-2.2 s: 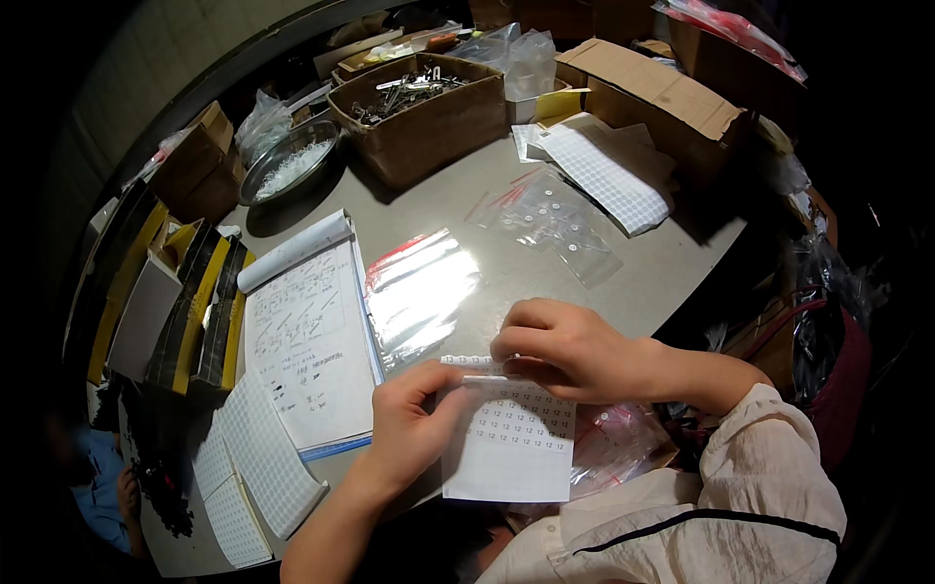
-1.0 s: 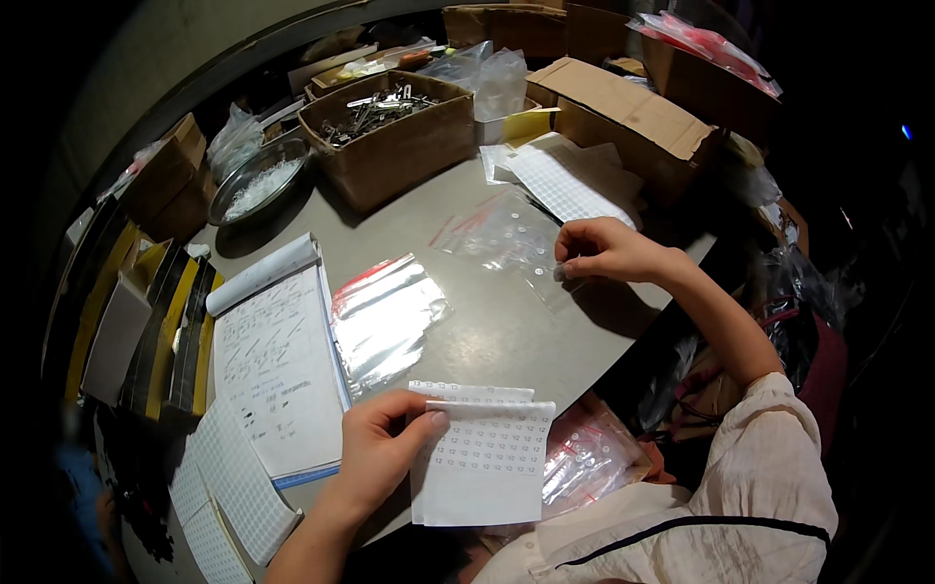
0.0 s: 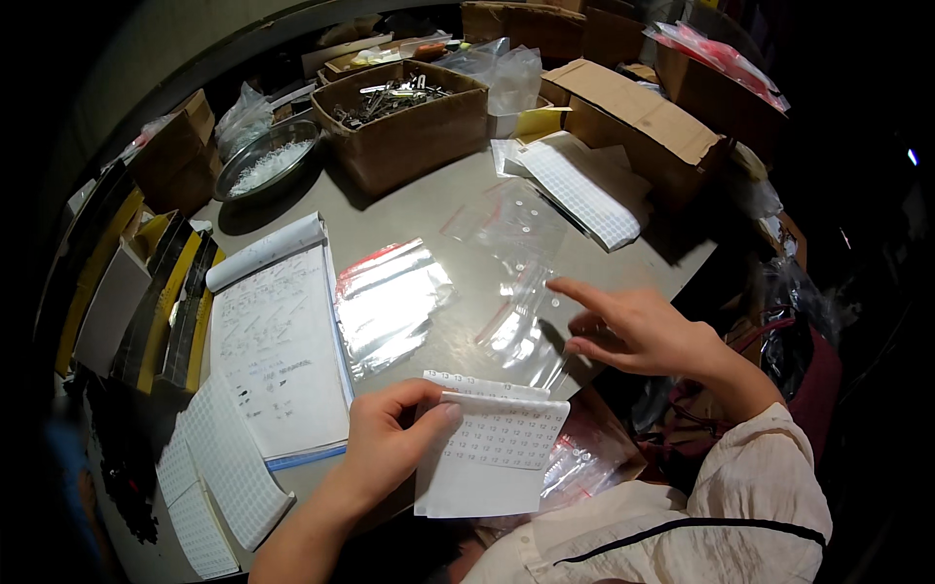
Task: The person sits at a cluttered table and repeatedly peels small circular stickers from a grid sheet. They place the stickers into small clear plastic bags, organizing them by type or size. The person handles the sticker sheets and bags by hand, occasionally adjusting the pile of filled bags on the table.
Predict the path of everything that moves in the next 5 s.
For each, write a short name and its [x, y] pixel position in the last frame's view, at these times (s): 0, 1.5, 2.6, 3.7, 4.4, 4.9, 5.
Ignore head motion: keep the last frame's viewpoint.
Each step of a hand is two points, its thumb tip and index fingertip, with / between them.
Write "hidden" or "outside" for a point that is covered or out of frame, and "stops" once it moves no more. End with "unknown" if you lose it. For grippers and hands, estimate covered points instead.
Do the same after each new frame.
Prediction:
left hand: [454, 412]/[457, 404] [455, 414]/[461, 406] [461, 416]/[467, 403] [463, 412]/[466, 402] [470, 420]/[473, 407] [472, 433]/[480, 418] [471, 433]/[478, 418]
right hand: [579, 338]/[562, 278] [553, 368]/[532, 353] [496, 400]/[480, 381] [538, 238]/[539, 229] [554, 235]/[553, 219] [499, 393]/[483, 371] [482, 405]/[471, 383]

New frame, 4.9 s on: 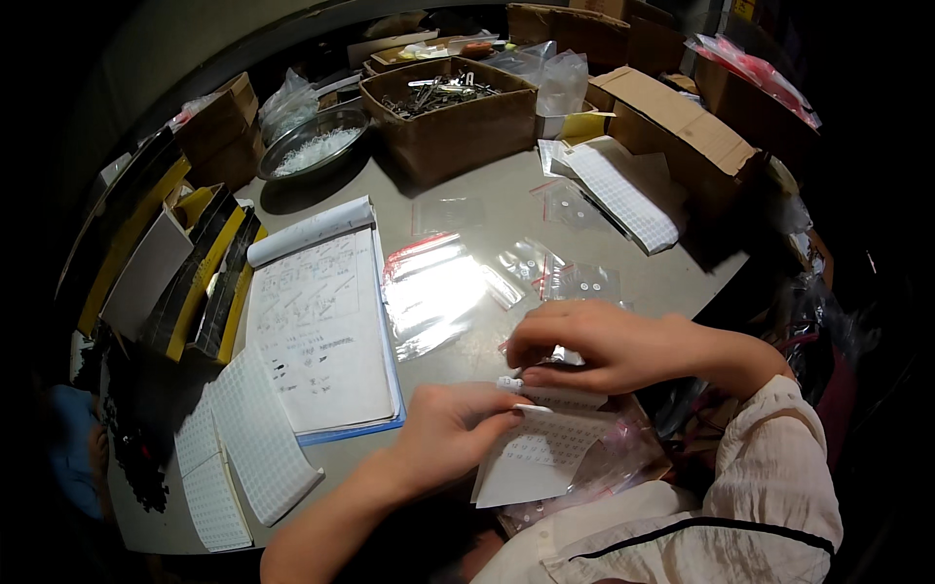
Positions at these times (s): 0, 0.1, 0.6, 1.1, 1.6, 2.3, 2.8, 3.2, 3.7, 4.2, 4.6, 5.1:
white numbered sticker sheets: [538, 445] [538, 446] [535, 441] [537, 440] [534, 439] [538, 438] [470, 341] [379, 279] [398, 289] [446, 317] [498, 377] [482, 382]
pile of clear zip bags with stickers: [565, 270] [565, 270] [565, 270] [565, 270] [565, 270] [565, 270] [579, 288] [566, 317] [568, 444] [588, 473] stops
small clear zip bag: [539, 345] [539, 345] [539, 345] [539, 345] [539, 345] [539, 345] [548, 357] [555, 366] hidden hidden hidden hidden
left hand: [510, 420]/[519, 407] [510, 420]/[517, 406] [506, 409]/[513, 398] [509, 407]/[511, 397] [508, 407]/[511, 397] [508, 409]/[514, 397] [381, 315]/[391, 303] [290, 274]/[296, 262] [305, 279]/[307, 267] [349, 290]/[357, 277] [439, 343]/[442, 337] [432, 329]/[438, 337]
right hand: [543, 381]/[528, 359] [525, 391]/[515, 370] [549, 290]/[542, 280] [574, 221]/[576, 216] [560, 218]/[568, 199] [590, 199]/[591, 180] [579, 255]/[570, 225] [561, 340]/[539, 271] [596, 458]/[577, 419] [598, 434]/[576, 408] [590, 339]/[576, 308] [513, 346]/[510, 297]

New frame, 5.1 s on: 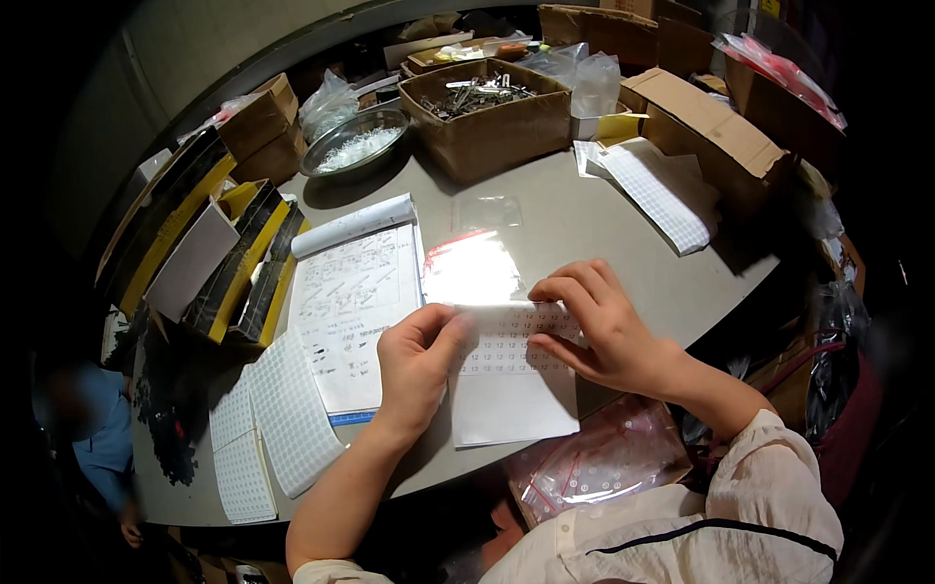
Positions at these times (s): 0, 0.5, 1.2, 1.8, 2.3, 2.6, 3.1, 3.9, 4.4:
white numbered sticker sheets: [511, 371] [514, 375] [519, 383] [512, 394] [537, 381] [555, 383] [546, 398] [537, 409] [544, 405]
left hand: [466, 319]/[472, 327] [478, 316]/[480, 332] [490, 335]/[494, 325] [491, 340]/[493, 334] [490, 350]/[496, 334] [503, 365]/[513, 347] [505, 371]/[516, 353] stops
right hand: [543, 338]/[541, 291] [553, 323]/[556, 315] [550, 340]/[560, 329] [567, 352]/[567, 346] [572, 329]/[557, 291] [582, 325]/[567, 294] [572, 347]/[561, 324] [556, 358]/[558, 343] [568, 352]/[568, 343]

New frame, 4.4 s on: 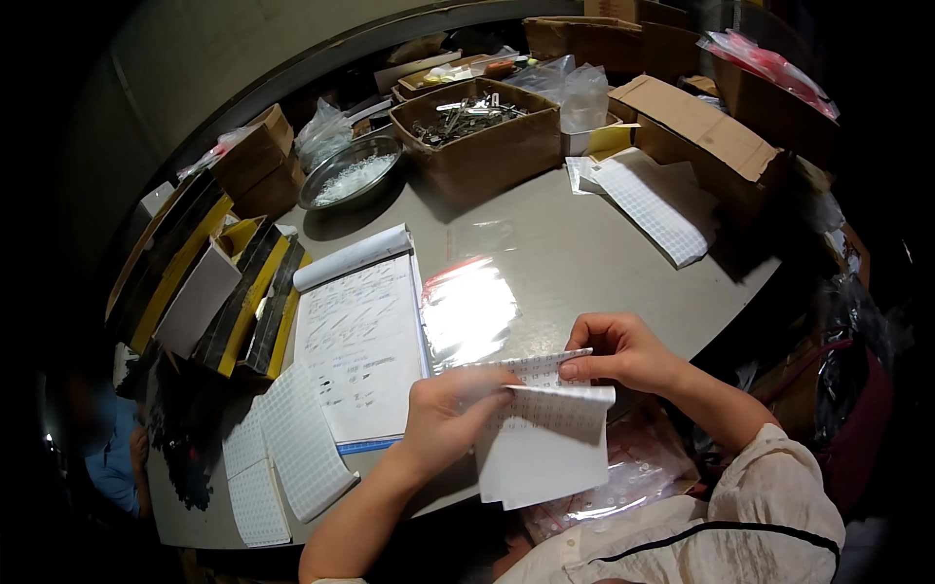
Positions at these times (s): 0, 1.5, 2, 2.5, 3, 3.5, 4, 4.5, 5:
small clear zip bag: [470, 304] [468, 300] [531, 292] [547, 285] [556, 266] [577, 259] [602, 252] stops
small clear zip bag: hidden hidden [464, 305] [464, 305] [464, 305] [472, 298] [568, 265] [561, 269] [561, 269]
left hand: [499, 397]/[510, 382] [508, 383]/[511, 373] [507, 386]/[509, 380] [513, 388]/[516, 378] [513, 388]/[517, 377] [517, 385]/[519, 374] [502, 377]/[504, 367] [499, 378]/[502, 373] [490, 371]/[494, 368]
right hand: [567, 376]/[567, 366] [499, 283]/[505, 272] [549, 275]/[560, 259] [541, 270]/[537, 264] [561, 259]/[565, 234] [499, 273]/[481, 255] [584, 277]/[581, 249] [580, 359]/[570, 348] [587, 396]/[574, 393]

